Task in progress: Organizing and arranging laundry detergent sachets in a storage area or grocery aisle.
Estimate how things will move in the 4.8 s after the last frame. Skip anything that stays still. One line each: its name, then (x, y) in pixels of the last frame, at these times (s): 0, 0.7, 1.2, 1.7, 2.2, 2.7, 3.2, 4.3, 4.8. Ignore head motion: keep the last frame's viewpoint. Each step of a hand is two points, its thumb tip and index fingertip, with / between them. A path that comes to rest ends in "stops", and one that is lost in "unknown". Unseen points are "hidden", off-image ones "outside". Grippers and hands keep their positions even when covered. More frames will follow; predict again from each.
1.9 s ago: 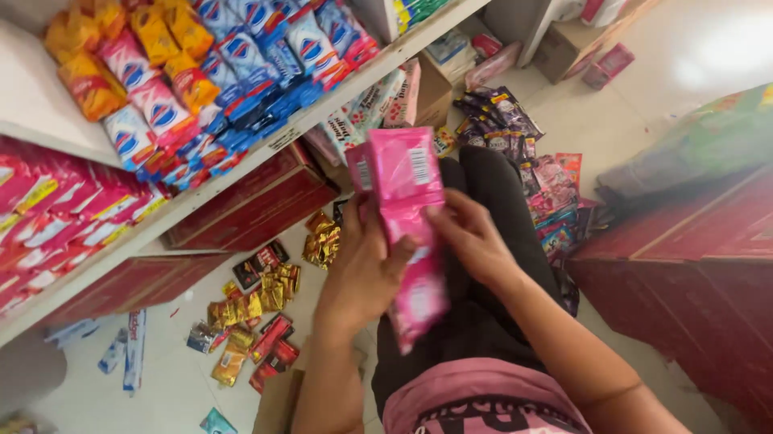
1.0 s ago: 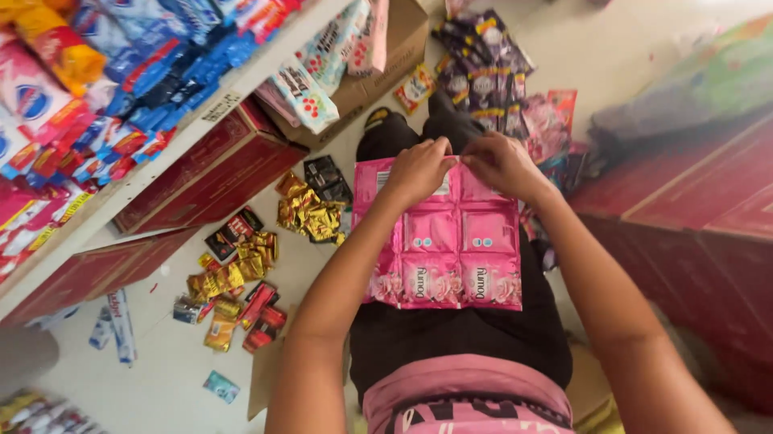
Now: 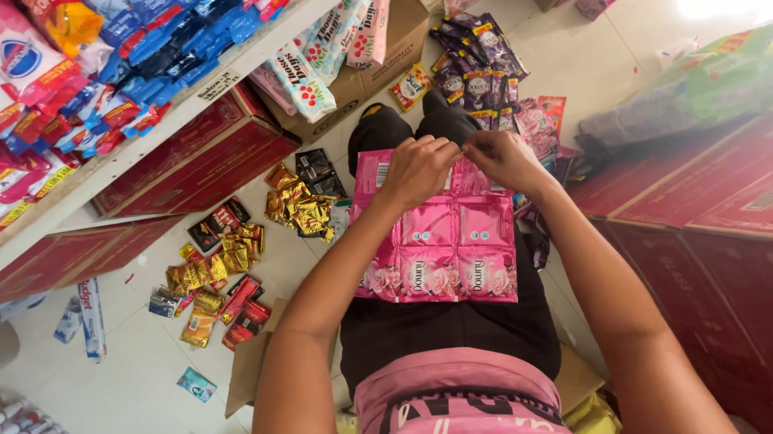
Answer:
pink Downy three-sachet strip: (486, 229) (492, 230) (492, 219) (492, 214) (494, 211) (506, 206) (502, 194) (590, 207) (549, 89)
pink Downy three-sachet strip: (428, 228) (432, 227) (433, 214) (436, 215) (437, 215) (431, 208) (431, 207) (443, 228) (441, 224)
pink Downy three-sachet strip: (376, 225) (380, 220) (378, 221) (378, 225) (379, 221) (376, 215) (378, 214) (391, 221) (407, 203)
left hand: (458, 157)/(450, 158) (454, 144)/(435, 152) (442, 135)/(425, 145) (439, 136)/(424, 146) (438, 137)/(421, 146) (425, 129)/(407, 141) (425, 127)/(406, 139) (469, 142)/(460, 134) (534, 65)/(531, 44)
right hand: (466, 150)/(474, 152) (484, 148)/(492, 166) (547, 144)/(524, 172) (506, 170)/(516, 189) (513, 171)/(509, 190) (540, 177)/(528, 197) (523, 194)/(530, 206) (625, 180)/(615, 195) (612, 149)/(609, 142)

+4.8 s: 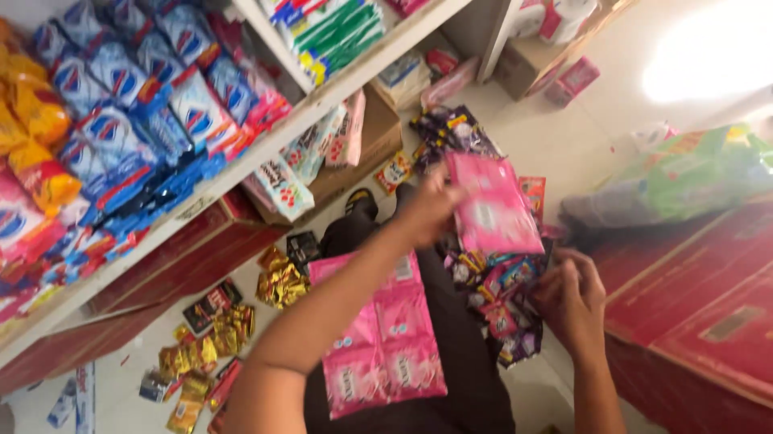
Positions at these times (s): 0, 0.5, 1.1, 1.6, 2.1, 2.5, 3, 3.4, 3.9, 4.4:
pink Downy three-sachet strip: (493, 205) outside outside hidden hidden hidden hidden hidden hidden hidden
pink Downy three-sachet strip: (405, 321) (405, 321) (405, 321) (405, 321) (418, 317) (426, 321) (427, 322) stops
pink Downy three-sachet strip: (348, 335) (348, 335) (348, 335) (348, 335) (331, 359) (336, 369) (340, 368) (343, 367) (351, 357) (346, 359)
left hand: (475, 185)/(473, 161) outside outside (374, 190)/(372, 189) (349, 275)/(349, 261) (366, 279)/(366, 279) (364, 286)/(368, 287) (375, 294)/(375, 279) (381, 300)/(382, 289) (362, 301)/(356, 287)
right hand: (559, 267)/(557, 256) (541, 283)/(542, 274) (532, 292)/(537, 281) (481, 254)/(481, 244) (369, 271)/(368, 264) (378, 283)/(383, 274) (386, 275)/(392, 270) (383, 304)/(391, 284) (392, 299)/(397, 289) (411, 302)/(418, 283)

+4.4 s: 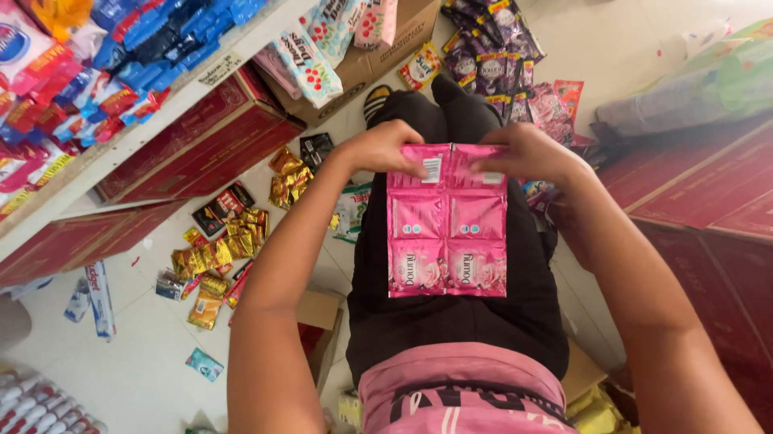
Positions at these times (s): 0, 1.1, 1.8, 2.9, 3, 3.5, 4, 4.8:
pink Downy three-sachet strip: (477, 219) (481, 194) (477, 182) (479, 159) (480, 154) (474, 143) (494, 137) (494, 192)
pink Downy three-sachet strip: (417, 219) (419, 197) (415, 185) (411, 166) (411, 162) (409, 146) (382, 149) hidden
left hand: (425, 174)/(416, 164) (388, 134)/(397, 144) (396, 150)/(393, 160) (394, 161)/(388, 165) (392, 152)/(387, 154) (386, 139)/(385, 152) (355, 153)/(359, 153) (472, 191)/(469, 193)
right hand: (477, 176)/(482, 161) (520, 137)/(507, 145) (504, 150)/(506, 166) (507, 157)/(511, 165) (510, 147)/(513, 155) (507, 136)/(505, 152) (524, 137)/(517, 149) (530, 213)/(514, 205)

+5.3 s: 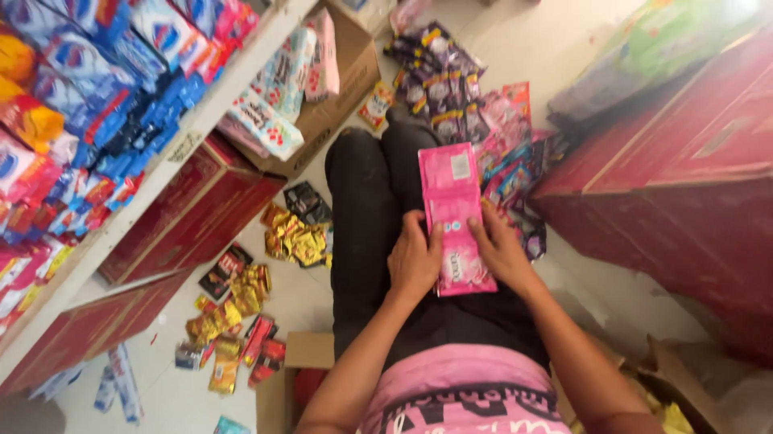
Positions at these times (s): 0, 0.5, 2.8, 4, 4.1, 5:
large rose-print Downy sachet strip: (501, 123) (501, 123) (501, 123) (510, 126) (509, 127) (523, 122)
left hand: (440, 225)/(420, 216) (441, 211)/(452, 211) outside (441, 57)/(438, 40) (437, 60)/(435, 44) (344, 94)/(348, 86)
right hand: (471, 219)/(469, 202) (480, 212)/(473, 204) (513, 205)/(514, 205) (505, 147)/(519, 141) (498, 154)/(506, 144) (573, 129)/(569, 126)

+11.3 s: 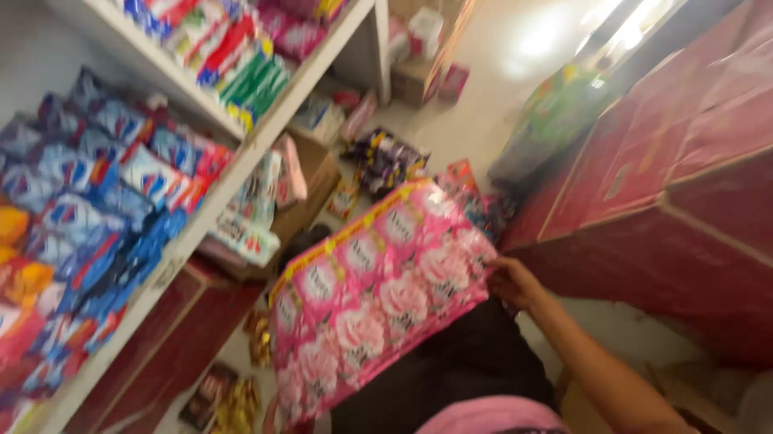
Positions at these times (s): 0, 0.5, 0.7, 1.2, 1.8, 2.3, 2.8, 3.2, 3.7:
large rose-print Downy sachet strip: (380, 295) (384, 310) (394, 297) (392, 316) (393, 317) (392, 318) stops
left hand: (311, 419)/(293, 396) outside/(247, 418) (248, 410)/(246, 398) (384, 241)/(379, 231) (416, 244)/(411, 244) (414, 250)/(409, 249) (418, 256)/(413, 246) (420, 266)/(419, 259) (419, 262)/(417, 259)
right hand: (489, 262)/(484, 266) (527, 303)/(525, 303) (524, 281)/(521, 266) (407, 226)/(408, 222) (422, 242)/(425, 239) (424, 242)/(425, 239) (427, 260)/(428, 245) (429, 267)/(445, 256) (432, 261)/(438, 257)

